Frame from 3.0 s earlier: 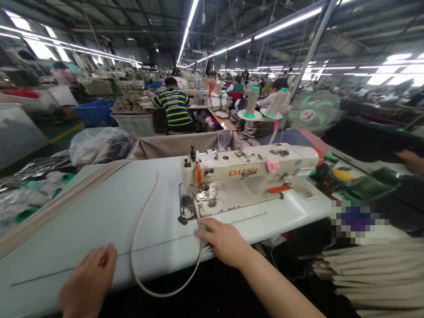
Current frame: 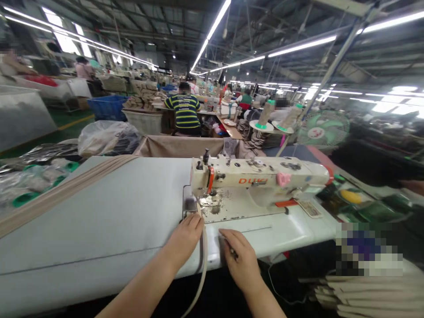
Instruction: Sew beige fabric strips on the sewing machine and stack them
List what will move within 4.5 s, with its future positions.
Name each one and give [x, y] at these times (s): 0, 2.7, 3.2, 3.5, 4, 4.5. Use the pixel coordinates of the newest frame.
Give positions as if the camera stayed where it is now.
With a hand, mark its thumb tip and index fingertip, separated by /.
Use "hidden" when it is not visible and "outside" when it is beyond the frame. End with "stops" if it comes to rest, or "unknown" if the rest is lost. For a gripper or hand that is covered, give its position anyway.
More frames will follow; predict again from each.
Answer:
beige fabric strip: [205, 256] [199, 210] [196, 196] [195, 193] [193, 171] [192, 170]
beige fabric strip: hidden [358, 305] [298, 278] [270, 265] [220, 242] [201, 226]
small dark thread snips: [230, 248] hidden hidden hidden hidden [208, 239]
left hand: [194, 227]/[204, 220] [188, 227]/[201, 219] [197, 219]/[200, 209] [196, 218]/[201, 208] [192, 195]/[194, 187] unknown
right hand: [229, 242]/[220, 231] [319, 282]/[313, 285] unknown

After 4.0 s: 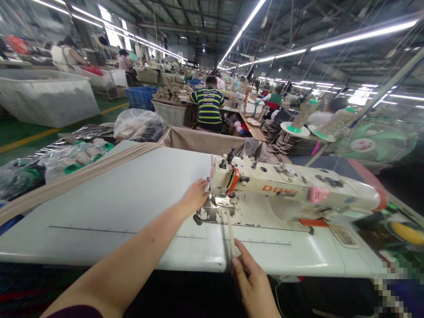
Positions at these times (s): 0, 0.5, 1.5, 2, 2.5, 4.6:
beige fabric strip: [212, 168] [211, 167] [208, 164] [187, 170] [173, 176] hidden
beige fabric strip: [233, 247] [215, 226] [215, 224] [213, 211] [213, 211] [214, 208]
small dark thread snips: hidden [220, 240] [223, 235] [207, 227] [196, 220] hidden
right hand: [234, 256]/[233, 240] [216, 238]/[214, 223] [218, 230]/[217, 218] [205, 221]/[202, 225] [193, 209]/[188, 218] [219, 233]/[215, 215]

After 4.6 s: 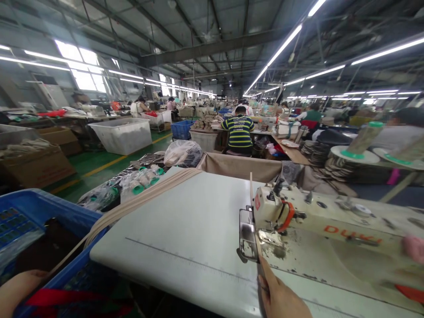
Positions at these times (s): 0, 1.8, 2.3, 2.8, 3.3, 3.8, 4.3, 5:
beige fabric strip: [258, 245] [262, 262] [262, 263] [263, 261] [262, 256] [255, 232] [253, 206] [245, 194]
small dark thread snips: hidden hidden hidden [253, 292] [272, 287] [289, 293] [288, 289] [289, 290]
right hand: [267, 280]/[259, 255] [248, 292]/[258, 276] [248, 294]/[258, 277] [250, 296]/[260, 280] [272, 292]/[268, 272] [292, 292]/[283, 269] stops

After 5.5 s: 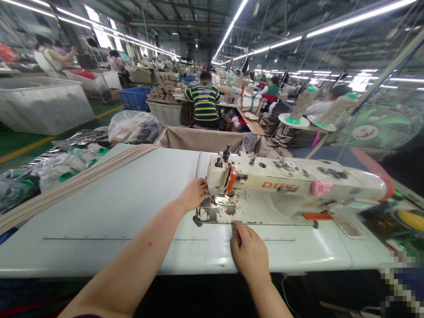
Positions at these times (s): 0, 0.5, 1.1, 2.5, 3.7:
beige fabric strip: [199, 165] [195, 167] [189, 174] [190, 270] [203, 255]
left hand: [209, 194]/[212, 189] [208, 197]/[209, 198] [206, 207]/[208, 209] [218, 242]/[214, 220] [215, 236]/[213, 228]
right hand: [239, 235]/[234, 222] [240, 236]/[234, 222] [240, 238]/[234, 223] [306, 284]/[291, 282] [324, 291]/[322, 292]

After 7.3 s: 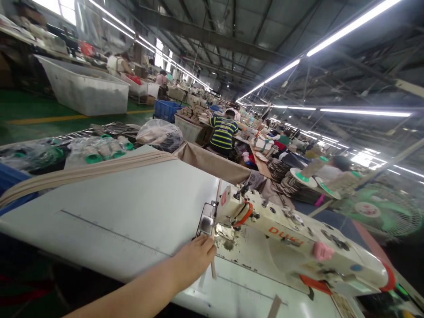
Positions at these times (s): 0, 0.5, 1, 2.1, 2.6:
beige fabric strip: [214, 231] [216, 217] [218, 196] [220, 189] [219, 190]
beige fabric strip: hidden hidden [233, 290] [212, 256] [211, 249]
small dark thread snips: hidden hidden hidden [218, 268] [216, 258]
left hand: [207, 253]/[215, 250] [209, 255]/[215, 250] [202, 244]/[214, 236] [213, 214]/[219, 203] [213, 211]/[219, 207]

